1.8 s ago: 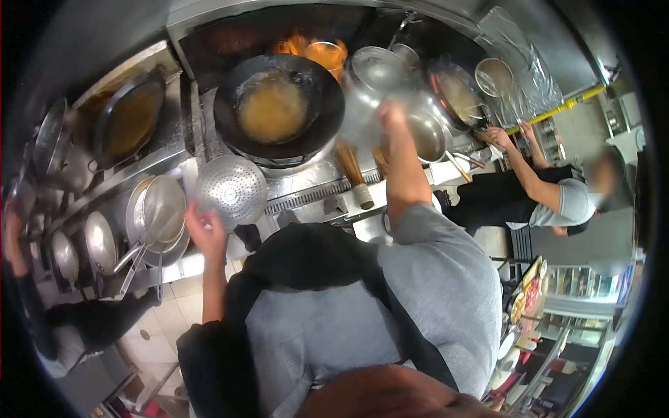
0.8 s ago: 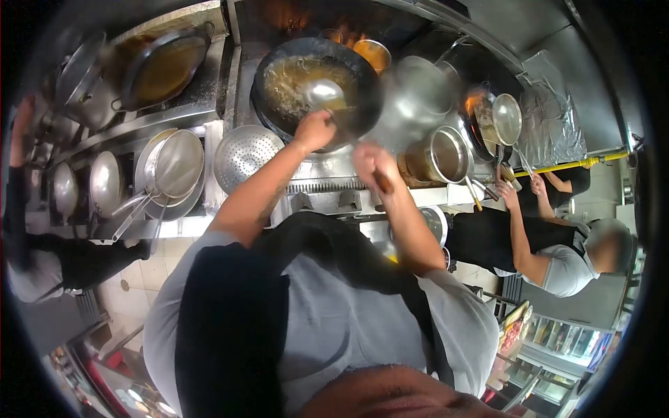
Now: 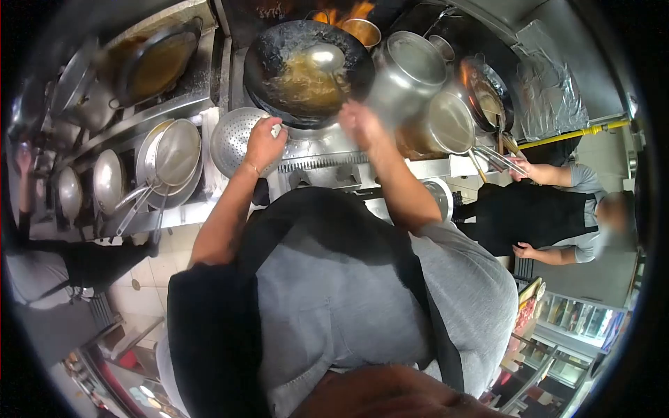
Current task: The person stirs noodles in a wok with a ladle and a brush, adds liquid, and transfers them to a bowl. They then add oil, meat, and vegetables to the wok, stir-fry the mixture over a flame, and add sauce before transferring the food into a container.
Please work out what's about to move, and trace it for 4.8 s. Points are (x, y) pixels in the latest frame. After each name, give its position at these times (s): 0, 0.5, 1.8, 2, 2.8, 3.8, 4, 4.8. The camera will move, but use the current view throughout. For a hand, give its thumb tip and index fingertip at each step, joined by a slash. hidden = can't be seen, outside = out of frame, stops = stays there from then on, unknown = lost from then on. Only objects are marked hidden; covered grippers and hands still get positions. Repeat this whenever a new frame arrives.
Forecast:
long steel ladle with wooden grip: (325, 57) (414, 111) (313, 82) stops
bamboo wok brush: (374, 141) (374, 141) (294, 69) (286, 76) (308, 40) (350, 56) (313, 74) (308, 68)
small black cloth: (257, 189) (257, 189) (249, 187) (219, 187) (208, 183) (217, 174) (216, 175) (232, 153)
left hand: (283, 130)/(279, 121) (247, 164)/(235, 157) (252, 180)/(245, 178) (217, 179)/(221, 175) (201, 173)/(212, 169) (216, 158)/(223, 163) (217, 158)/(222, 163) (235, 137)/(242, 145)
right hand: (345, 108)/(346, 102) (397, 161)/(408, 139) (309, 84)/(309, 77) (304, 89)/(306, 82) (313, 57)/(321, 56) (359, 74)/(361, 75) (321, 85)/(326, 88) (315, 76)/(319, 76)

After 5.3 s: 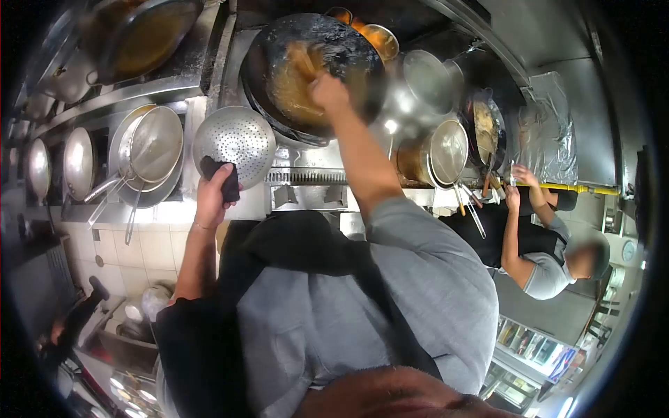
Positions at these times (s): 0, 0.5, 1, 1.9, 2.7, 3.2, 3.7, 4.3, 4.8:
black wok: (314, 75) (314, 75) (312, 75) (328, 102) (379, 74) (366, 84) (330, 88) (320, 87) (331, 78)
long steel ladle with wooden grip: (371, 189) (371, 189) (371, 189) (371, 189) (371, 189) (454, 188) (458, 211) (429, 321) (407, 331)
bamboo wok brush: (305, 65) (309, 88) (368, 97) (389, 112) (366, 169) (366, 156) stops
small black cloth: (222, 178) (223, 180) (289, 139) (305, 166) (346, 120) (310, 153) hidden hidden (298, 128)
left hand: (229, 165)/(234, 173) (230, 164)/(235, 173) (288, 119)/(299, 142) (315, 162)/(315, 172) (360, 128)/(353, 128) (324, 160)/(307, 147) (282, 139)/(275, 135) (303, 119)/(306, 130) (300, 115)/(307, 123)
right hand: (321, 84)/(324, 83) (326, 100)/(327, 93) (382, 115)/(383, 109) (416, 168)/(417, 155) (391, 223)/(394, 208) (384, 215)/(390, 209) (382, 230)/(391, 214) (344, 308)/(348, 302) (340, 317)/(355, 315)

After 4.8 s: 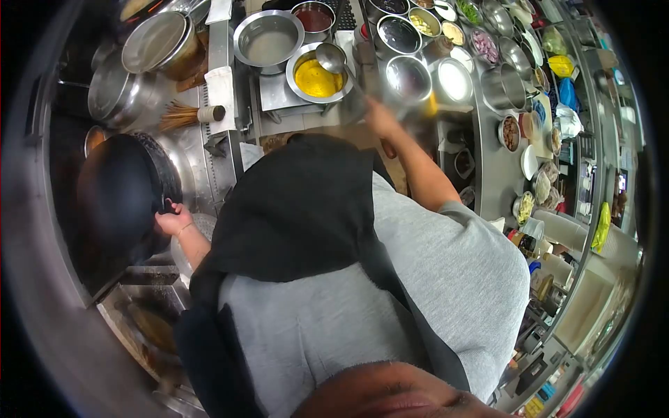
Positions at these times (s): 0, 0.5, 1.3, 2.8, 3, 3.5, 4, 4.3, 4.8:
long steel ladle with wooden grip: (330, 57) (323, 62) (99, 172) (571, 162) (564, 173) (553, 174) stops
small black cloth: (166, 207) (166, 206) (207, 252) hidden hidden hidden hidden hidden hidden
clear plastic tub of red sauce: hidden hidden hidden (556, 142) (538, 129) (539, 131) (548, 140) (551, 145) (550, 146)
left hand: (155, 211)/(161, 200) (155, 210)/(161, 199) (199, 238)/(209, 237) (535, 136)/(532, 135) (530, 122)/(522, 120) (533, 122)/(525, 119) (548, 128)/(542, 122) (553, 133)/(547, 128) (552, 134)/(547, 128)
right hand: (367, 115)/(367, 94) (365, 117)/(361, 103) (168, 159)/(145, 146) (544, 202)/(549, 193) (541, 211)/(546, 204) (535, 212)/(536, 207) (543, 204)/(540, 198) stops

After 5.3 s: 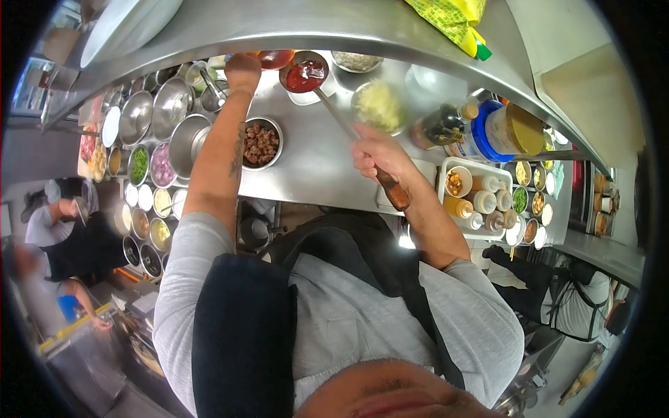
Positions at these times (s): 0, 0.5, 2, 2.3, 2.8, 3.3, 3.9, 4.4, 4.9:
long steel ladle with wooden grip: (304, 72) (317, 68) (228, 399) (253, 412) (263, 417) stops
small steel meat bowl: (258, 143) (258, 143) outside outside outside outside (254, 209) hidden hidden
small metal spoon: hidden hidden hidden hidden hidden hidden (127, 276) (127, 248) (132, 241)
left hand: (252, 56)/(247, 61) (269, 39)/(264, 40) outside/(277, 417) outside outside outside/(255, 415) (247, 236)/(247, 227) (209, 335)/(209, 325) (311, 349)/(314, 349)
right hand: (354, 147)/(350, 128) (367, 148)/(363, 125) (235, 409)/(229, 401) (251, 416)/(246, 415) (235, 403)/(228, 409) (218, 320)/(204, 317) (213, 270)/(198, 267) (136, 232)/(131, 230) (136, 222)/(141, 217)

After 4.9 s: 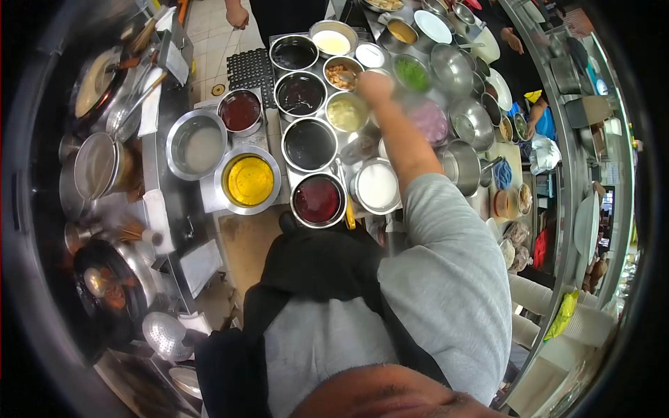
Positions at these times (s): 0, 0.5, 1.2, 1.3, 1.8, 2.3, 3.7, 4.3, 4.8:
small metal spoon: (348, 77) (351, 80) (358, 81) (357, 82) (352, 81) (351, 79) (214, 151) (84, 290) hidden
left hand: (235, 311)/(235, 312) (263, 285)/(264, 285) (273, 302)/(273, 303) (274, 303)/(274, 304) (276, 303)/(276, 304) (278, 304)/(278, 306) (216, 331)/(209, 337) (192, 334)/(189, 341) (191, 336)/(194, 341)
right hand: (362, 79)/(364, 83) (357, 82)/(356, 83) (359, 86)/(357, 85) (359, 86)/(357, 85) (354, 88)/(352, 87) (354, 85)/(351, 85) (250, 130)/(244, 124) (102, 272)/(97, 267) (357, 104)/(360, 98)

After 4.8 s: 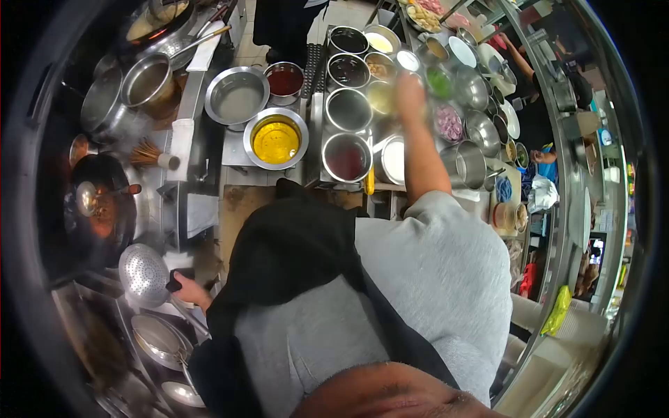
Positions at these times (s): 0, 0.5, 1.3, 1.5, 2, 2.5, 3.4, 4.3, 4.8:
black wok: (100, 209) (100, 209) (98, 213) (99, 207) (86, 224) (106, 229) (90, 228) (93, 223) (84, 222)
long steel ladle with wooden grip: (88, 199) (88, 199) (121, 186) (117, 188) (109, 194) (91, 218) (103, 221) (104, 172) (90, 208)
small black cloth: (180, 279) (185, 282) (152, 261) (145, 256) (127, 242) (150, 250) (119, 248) (125, 246) (120, 242)
left hand: (175, 272)/(175, 282) (172, 284)/(177, 273) (105, 233)/(112, 228) (106, 232)/(114, 229) (114, 245)/(117, 241) (136, 247)/(139, 245) (109, 247)/(113, 246) (117, 243)/(120, 242) (106, 243)/(114, 237)
right hand: (399, 81)/(402, 77) (216, 160)/(203, 140) (113, 213)/(95, 206) (130, 208)/(112, 201) (137, 193)/(125, 187) (140, 180)/(117, 180) (135, 187)/(114, 194) (120, 185)/(101, 177) (127, 193)/(114, 189)

